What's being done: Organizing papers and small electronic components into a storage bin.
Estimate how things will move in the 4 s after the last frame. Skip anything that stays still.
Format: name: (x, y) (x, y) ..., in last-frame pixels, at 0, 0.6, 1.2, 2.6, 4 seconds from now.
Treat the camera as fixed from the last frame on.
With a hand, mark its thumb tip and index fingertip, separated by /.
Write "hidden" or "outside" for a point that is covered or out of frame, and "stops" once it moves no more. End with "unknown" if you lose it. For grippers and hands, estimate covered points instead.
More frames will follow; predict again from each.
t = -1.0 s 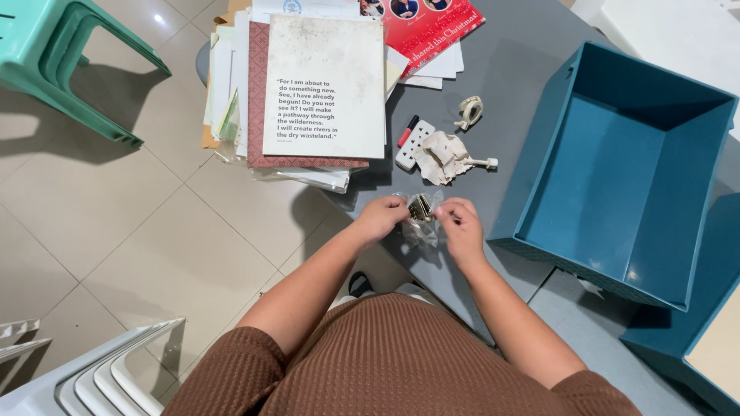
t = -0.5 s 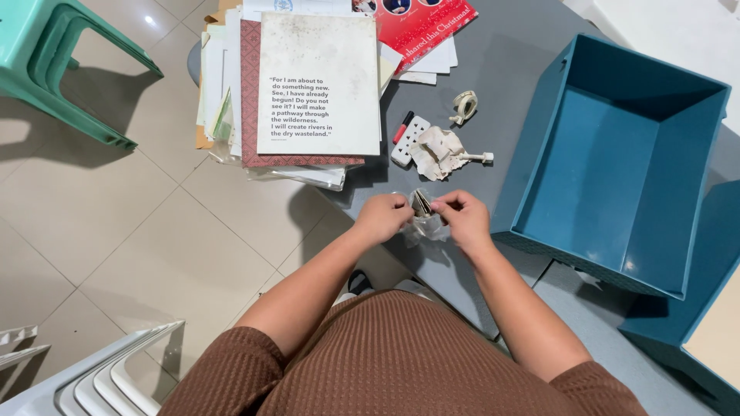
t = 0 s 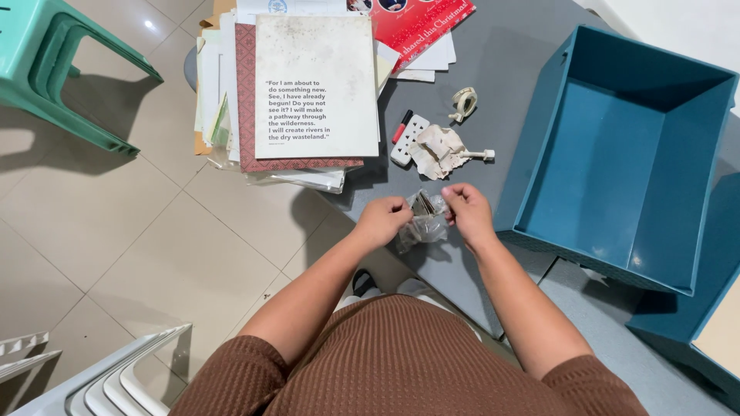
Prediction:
clear plastic bag with metal parts: (423, 220) (416, 218) (411, 224) (401, 198) (402, 203)
small white plastic bolt: (480, 155) (470, 162) (412, 201) (395, 203) (396, 211)
crumpled off-white paper: (437, 151) (437, 151) (437, 151) (425, 150) (434, 195)
left hand: (408, 214)/(407, 219) (400, 222)/(397, 227) (398, 217)/(399, 224) (383, 197)/(381, 204) (384, 203)/(386, 210)
right hand: (442, 193)/(444, 193) (469, 174)/(471, 170) (415, 202)/(417, 195) (420, 168)/(446, 139) (441, 197)/(427, 182)

